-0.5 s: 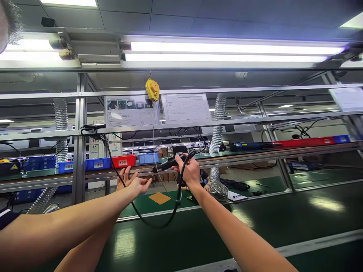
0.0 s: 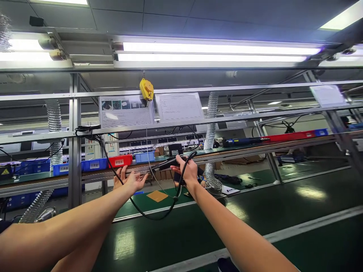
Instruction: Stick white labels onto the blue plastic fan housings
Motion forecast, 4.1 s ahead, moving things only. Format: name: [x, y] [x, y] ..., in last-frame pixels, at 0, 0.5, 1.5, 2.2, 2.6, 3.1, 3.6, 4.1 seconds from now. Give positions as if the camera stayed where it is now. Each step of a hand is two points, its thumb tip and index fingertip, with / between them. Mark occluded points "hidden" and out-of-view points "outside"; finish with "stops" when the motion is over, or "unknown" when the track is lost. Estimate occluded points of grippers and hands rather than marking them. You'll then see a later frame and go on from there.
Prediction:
black electric screwdriver: [170, 163] [173, 156] [160, 151] [162, 160] stops
left hand: [129, 178]/[130, 171] [125, 184]/[133, 172] [124, 186]/[134, 173] [124, 201]/[133, 184] outside outside outside outside
right hand: [176, 155]/[179, 158] [178, 150]/[183, 149] [157, 152]/[159, 149] [163, 187]/[161, 187] outside outside outside outside

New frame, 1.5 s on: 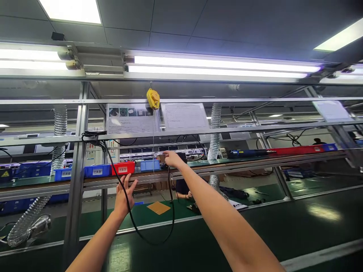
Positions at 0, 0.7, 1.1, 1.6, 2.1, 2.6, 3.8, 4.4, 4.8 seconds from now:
black electric screwdriver: [164, 159] [166, 169] stops
left hand: [126, 195]/[136, 181] [125, 212]/[135, 193] unknown
right hand: [160, 160]/[162, 157] [169, 198]/[166, 198] outside outside outside outside outside outside outside

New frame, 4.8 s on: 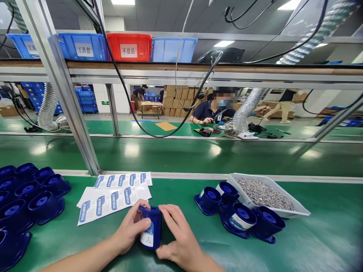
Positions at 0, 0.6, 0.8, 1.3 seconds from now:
left hand: [149, 221]/[148, 211] [153, 224]/[147, 211] [155, 231]/[149, 208] [152, 237]/[146, 197]

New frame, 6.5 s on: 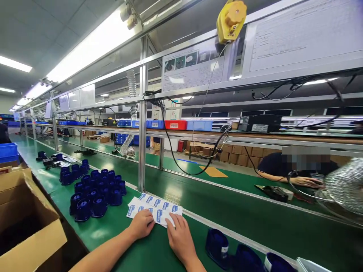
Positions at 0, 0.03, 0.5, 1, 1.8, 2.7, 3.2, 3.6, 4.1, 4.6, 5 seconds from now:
blue plastic fan housing: hidden hidden hidden hidden hidden [180, 237] [182, 255] [176, 245] [178, 250] [177, 244] [171, 234]
white and blue label: [163, 217] [163, 217] [162, 215] [167, 222] [178, 238] [200, 215] [190, 218] [190, 215] [193, 214] [187, 215] [194, 237]
left hand: [153, 222]/[152, 224] [153, 222]/[152, 224] [153, 226]/[151, 228] [152, 226]/[149, 226] [123, 202]/[126, 190] [177, 228]/[177, 232] [177, 270]/[181, 237] [176, 261]/[177, 231] outside/[177, 232] [179, 258]/[175, 228] [171, 247]/[171, 220]
right hand: [170, 226]/[165, 219] [167, 224]/[163, 217] [164, 213]/[160, 210] unknown

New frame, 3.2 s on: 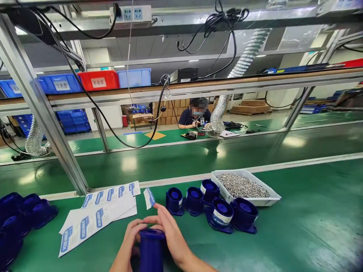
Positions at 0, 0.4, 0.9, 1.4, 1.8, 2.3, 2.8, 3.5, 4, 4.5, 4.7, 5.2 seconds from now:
blue plastic fan housing: [151, 251] [142, 251] [146, 252] [142, 241] [133, 235] [134, 240] stops
white and blue label: [149, 198] [148, 197] [151, 193] [145, 195] [157, 215] [148, 235] [147, 242] stops
left hand: outside/[145, 226] outside/[140, 226] outside/[139, 229] [149, 259]/[137, 223] [137, 253]/[129, 216] [140, 255]/[133, 218] [138, 259]/[134, 218] stops
right hand: [160, 206]/[154, 204] [151, 242]/[154, 205] [153, 231]/[155, 202] [143, 271]/[150, 207] [158, 222]/[163, 216] [149, 231]/[159, 236] [149, 238]/[159, 242] [147, 238]/[158, 243] [146, 239]/[158, 244] stops

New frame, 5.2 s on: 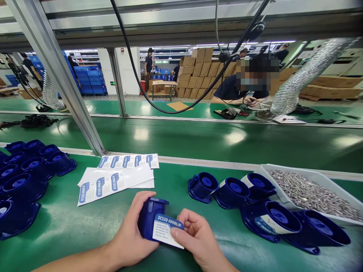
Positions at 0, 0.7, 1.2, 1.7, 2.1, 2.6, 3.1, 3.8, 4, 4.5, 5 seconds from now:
blue plastic fan housing: [153, 219] [153, 219] [153, 219] [153, 219] [153, 220] [153, 220] [154, 221] [165, 230] [164, 228] [167, 231] [160, 206]
white and blue label: [168, 230] [168, 230] [168, 230] [168, 230] [168, 229] [168, 229] [168, 229] [177, 238] [175, 237] [178, 243] [174, 204]
left hand: [155, 235]/[154, 195] [154, 236]/[154, 196] [155, 235]/[154, 196] [154, 235]/[154, 196] [154, 235]/[154, 196] [156, 236]/[154, 198] [160, 239]/[154, 200] [166, 238]/[169, 211] [169, 241]/[168, 210] [167, 239]/[170, 214] [173, 241]/[150, 188]
right hand: [171, 229]/[181, 232] [171, 228]/[181, 231] [170, 228]/[180, 231] [171, 226]/[181, 231] [171, 228]/[181, 231] [171, 226]/[181, 231] [172, 213]/[179, 218] [164, 242]/[168, 206] [161, 254]/[169, 205] [167, 241]/[172, 212] [168, 229]/[172, 191]

